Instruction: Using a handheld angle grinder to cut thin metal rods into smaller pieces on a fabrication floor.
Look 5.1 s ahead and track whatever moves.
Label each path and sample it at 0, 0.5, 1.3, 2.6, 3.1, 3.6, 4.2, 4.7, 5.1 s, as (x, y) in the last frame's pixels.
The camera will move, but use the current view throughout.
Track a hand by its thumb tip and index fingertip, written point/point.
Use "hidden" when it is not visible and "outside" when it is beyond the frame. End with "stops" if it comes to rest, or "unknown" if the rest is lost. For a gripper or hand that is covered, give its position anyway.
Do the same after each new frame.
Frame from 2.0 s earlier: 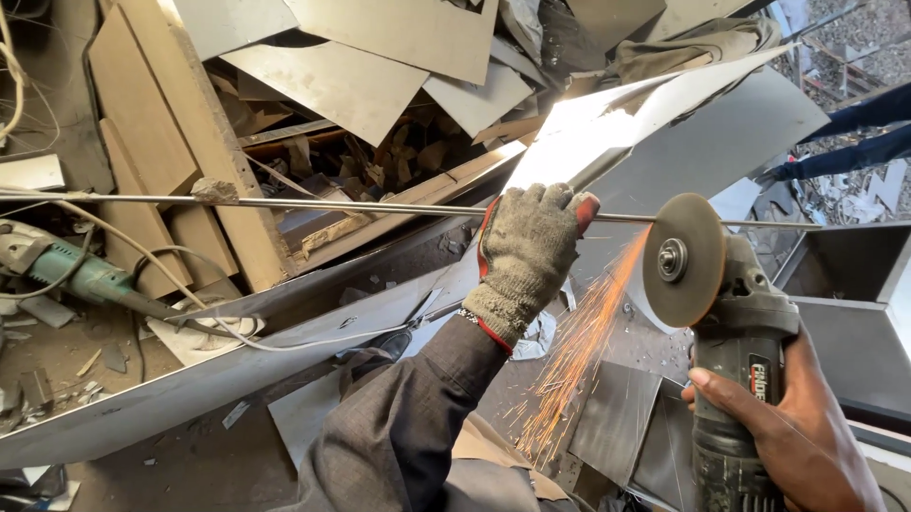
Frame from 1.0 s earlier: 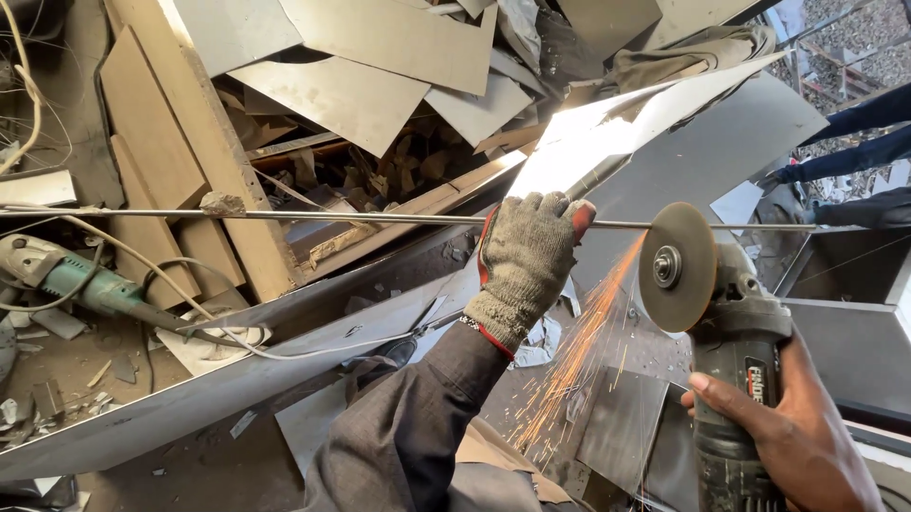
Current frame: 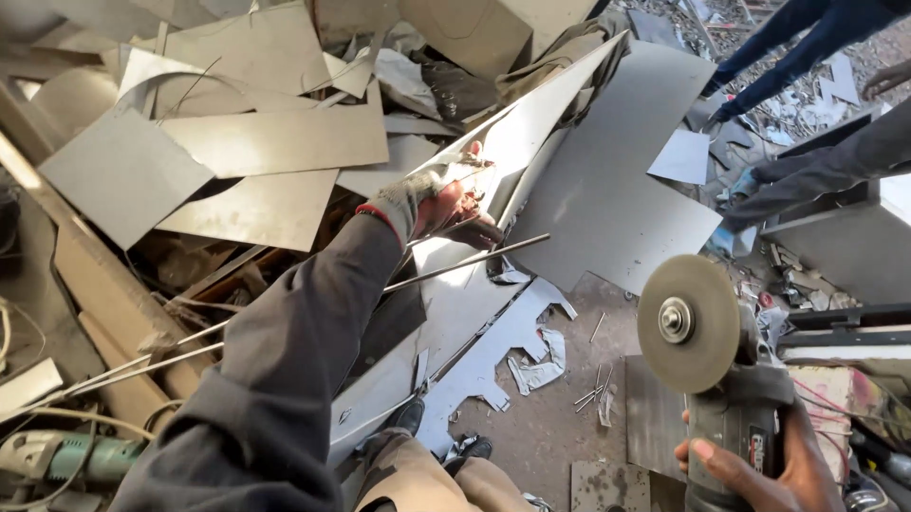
black angle grinder: (729, 391) (751, 412) (722, 438) (693, 440) (657, 387) (614, 362) (607, 354) (604, 348) (599, 381)
long thin metal rod: (214, 329) (232, 318) stops
long thin metal rod: (406, 283) (406, 283) (235, 354) (399, 292) (148, 381) (198, 361) stops
short metal rod piece: (455, 225) (466, 172) (515, 239) (516, 246) (518, 247) (509, 254) (501, 257) (501, 257) (508, 254)
short metal rod piece: (481, 159) (504, 119) hidden hidden hidden hidden hidden hidden hidden
left hand: (474, 191)/(496, 230) (461, 135)/(466, 119) (470, 251)/(489, 249) (493, 263)/(493, 253) (476, 260)/(492, 244) (496, 269)/(483, 253) (484, 274)/(486, 258) (491, 271)/(488, 256) (483, 256)/(487, 253)
right hand: (673, 416)/(713, 328) (683, 441)/(714, 359) (675, 451)/(707, 357) (642, 472)/(678, 380) (620, 415)/(651, 325) (588, 392)/(634, 295) (579, 390)/(601, 303) (575, 383)/(603, 294) (569, 409)/(595, 332)

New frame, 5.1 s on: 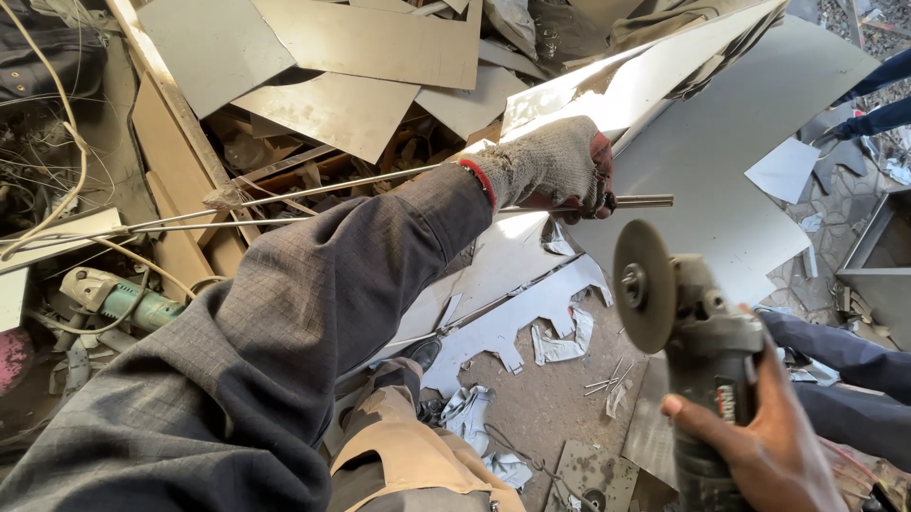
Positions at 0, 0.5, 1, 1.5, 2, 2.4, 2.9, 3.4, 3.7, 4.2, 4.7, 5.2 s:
black angle grinder: (707, 363) (628, 351) (614, 338) (612, 330) (601, 338) (581, 339) (576, 329) (600, 365) (657, 433) outside outside (608, 427)
long thin metal rod: (278, 220) (279, 221) (282, 220) (283, 218) (276, 217) (269, 220) (266, 219) (371, 192) (371, 192) (371, 192) (371, 192) (325, 206)
short metal rod piece: (629, 198) (628, 201) (624, 201) (628, 200) (622, 200) (622, 202) (620, 200) (568, 190) (588, 177) hidden hidden hidden
short metal rod piece: hidden hidden hidden hidden hidden hidden hidden hidden hidden (622, 394) (588, 391) (555, 388)
left hand: (596, 194)/(604, 190) (601, 201)/(605, 191) (593, 199)/(599, 187) (605, 206)/(599, 179) (592, 184)/(604, 180) (593, 189)/(601, 180) (595, 201)/(600, 177) (566, 159)/(589, 152) (554, 236)/(569, 207) (659, 435)/(664, 435) (623, 327)/(693, 303) (424, 220)/(431, 189)
right hand: (666, 381)/(711, 309) (600, 382)/(658, 287) (580, 365)/(647, 275) (579, 357)/(646, 272) (571, 368)/(627, 282) (553, 367)/(614, 273) (548, 360)/(611, 266) (580, 388)/(640, 300) (635, 452)/(680, 389) outside outside (575, 455)/(654, 354)

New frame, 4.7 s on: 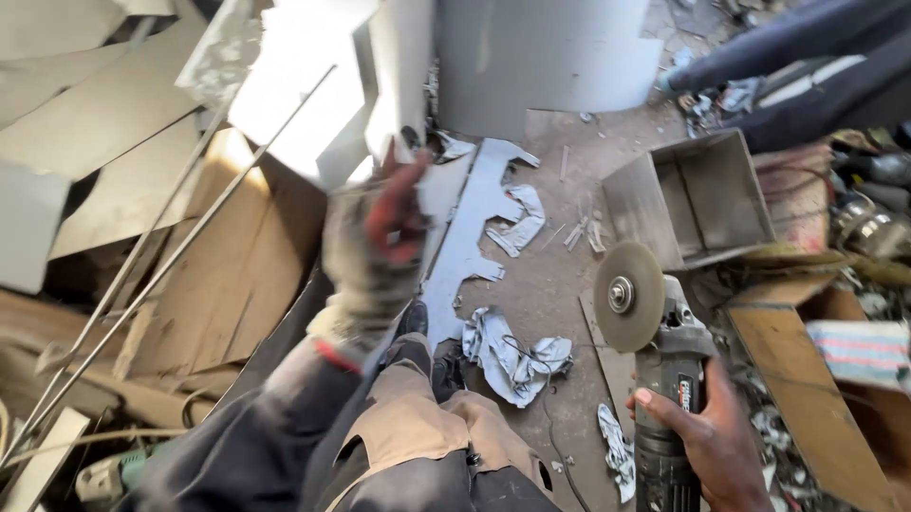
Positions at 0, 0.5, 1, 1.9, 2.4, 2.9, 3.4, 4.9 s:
black angle grinder: (669, 370) (398, 321) (337, 297) (291, 284) (284, 288) (262, 289) (265, 287) (256, 290)
long thin metal rod: (178, 249) (157, 295) (175, 279) (166, 287) (168, 286) (155, 293) (152, 293) (149, 304)
short metal rod piece: (546, 251) (537, 259) (530, 267) stops
left hand: (408, 216)/(424, 156) (190, 255)/(173, 225) (190, 251)/(199, 226) (175, 252)/(184, 235) (179, 243)/(187, 237) (164, 256)/(176, 244) (160, 257)/(177, 246) (173, 263)/(182, 248)
right hand: (638, 392)/(666, 337) (369, 369)/(408, 229) (302, 338)/(340, 203) (259, 323)/(279, 196) (261, 321)/(261, 220) (244, 322)/(241, 230) (246, 319)/(243, 230) (246, 321)/(234, 242)

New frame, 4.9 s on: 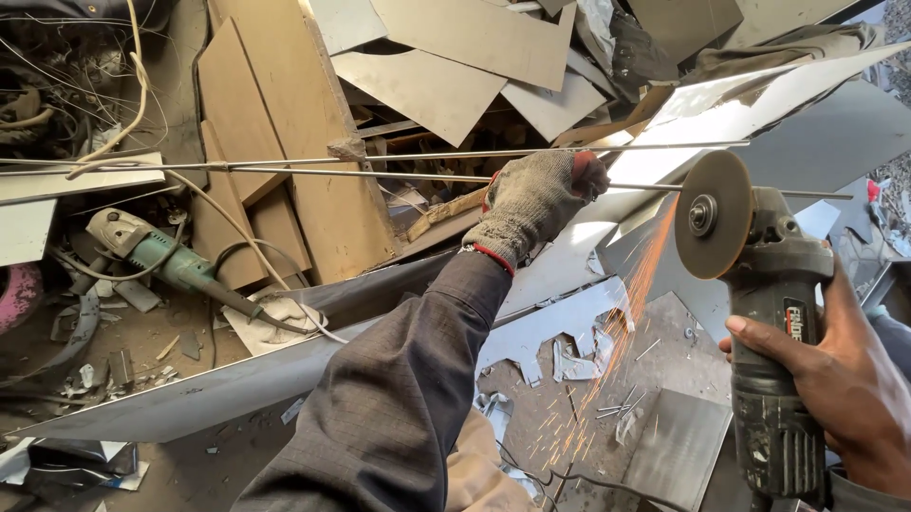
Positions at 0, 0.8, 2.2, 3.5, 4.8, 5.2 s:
black angle grinder: (770, 306) (769, 312) (768, 324) outside outside outside
long thin metal rod: (427, 176) (426, 176) (441, 177) (461, 174) (651, 182) (651, 182)
short metal rod piece: hidden hidden hidden (736, 143) (875, 503) outside
left hand: (585, 193)/(603, 191) (588, 189)/(599, 190) (592, 191)/(606, 191) (807, 81)/(797, 83) (854, 489)/outside (822, 505)/(819, 503)
right hand: (731, 318)/(772, 253) (733, 325)/(775, 267) (735, 335)/(771, 266) outside outside outside

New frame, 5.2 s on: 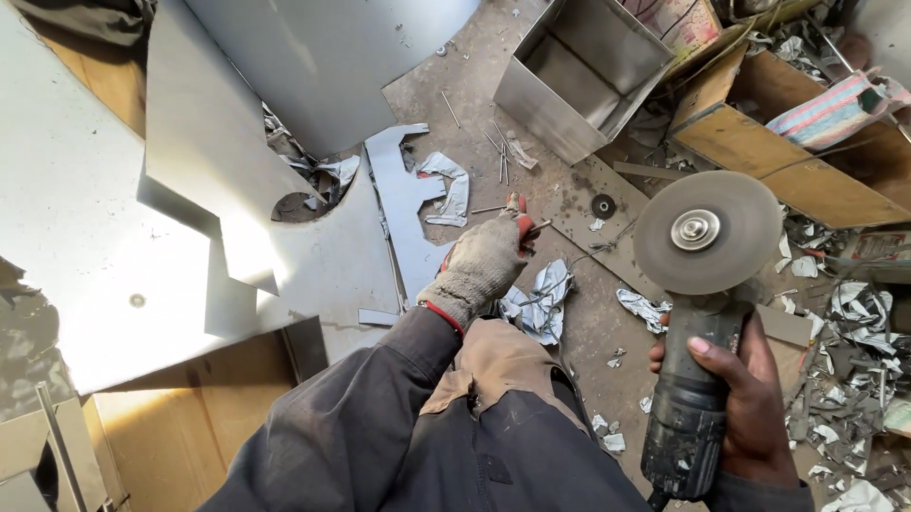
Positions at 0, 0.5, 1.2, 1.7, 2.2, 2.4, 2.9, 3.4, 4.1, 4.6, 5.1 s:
black angle grinder: (697, 327) (701, 330) (717, 320) (708, 314) (703, 308) (700, 304) (660, 285) (556, 313) (578, 343) (536, 439) (551, 508)
long thin metal rod: (108, 505) (108, 505) (108, 505) (108, 505) (108, 505) (108, 505) (108, 505) outside outside outside outside
short metal rod piece: (538, 228) (535, 246) (547, 248) (506, 213) (483, 250) (491, 250) (350, 309) outside outside outside outside
left hand: (522, 250)/(522, 247) (520, 263)/(525, 258) (529, 273)/(552, 247) (509, 248)/(523, 231) (488, 261)/(496, 230) (505, 251)/(510, 229) (367, 323)/(382, 283) outside outside outside outside
right hand: (694, 344)/(708, 294) (703, 342)/(707, 287) (716, 342)/(722, 274) (706, 333)/(712, 270) (700, 324)/(704, 260) (695, 324)/(700, 260) (659, 310)/(657, 253) (568, 347)/(540, 279) (607, 388)/(568, 325) (557, 491)/(527, 416) outside/(541, 465)

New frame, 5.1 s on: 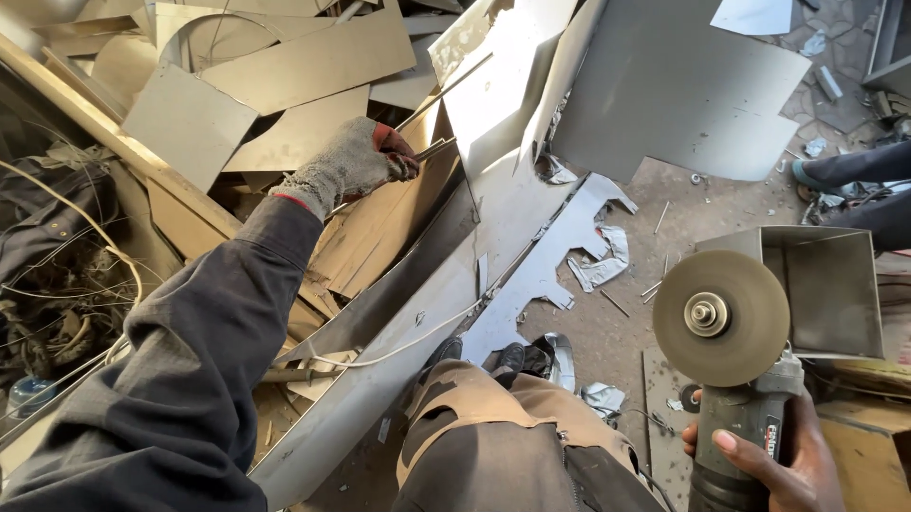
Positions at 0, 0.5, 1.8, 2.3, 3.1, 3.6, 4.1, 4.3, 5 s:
black angle grinder: (736, 395) (699, 405) (597, 306) (579, 298) (494, 246) (491, 243) (491, 239) (499, 257) (436, 283)
long thin metal rod: (335, 210) (423, 152) (192, 282) (167, 299) (228, 266) (227, 266) (227, 266) (210, 274) (165, 294)
left hand: (395, 165)/(414, 164) (409, 176)/(416, 161) (408, 165)/(415, 153) (396, 159)/(418, 160) (415, 169)/(414, 165) (415, 169)/(415, 166) (402, 161)/(413, 167) (404, 167)/(415, 167) (392, 172)/(410, 174)
right hand: (720, 432)/(745, 371) (685, 432)/(711, 367) (569, 335)/(602, 257) (551, 325)/(587, 247) (466, 269)/(521, 169) (462, 262)/(511, 163) (460, 260)/(511, 162) (469, 273)/(522, 181) (410, 303)/(451, 216)

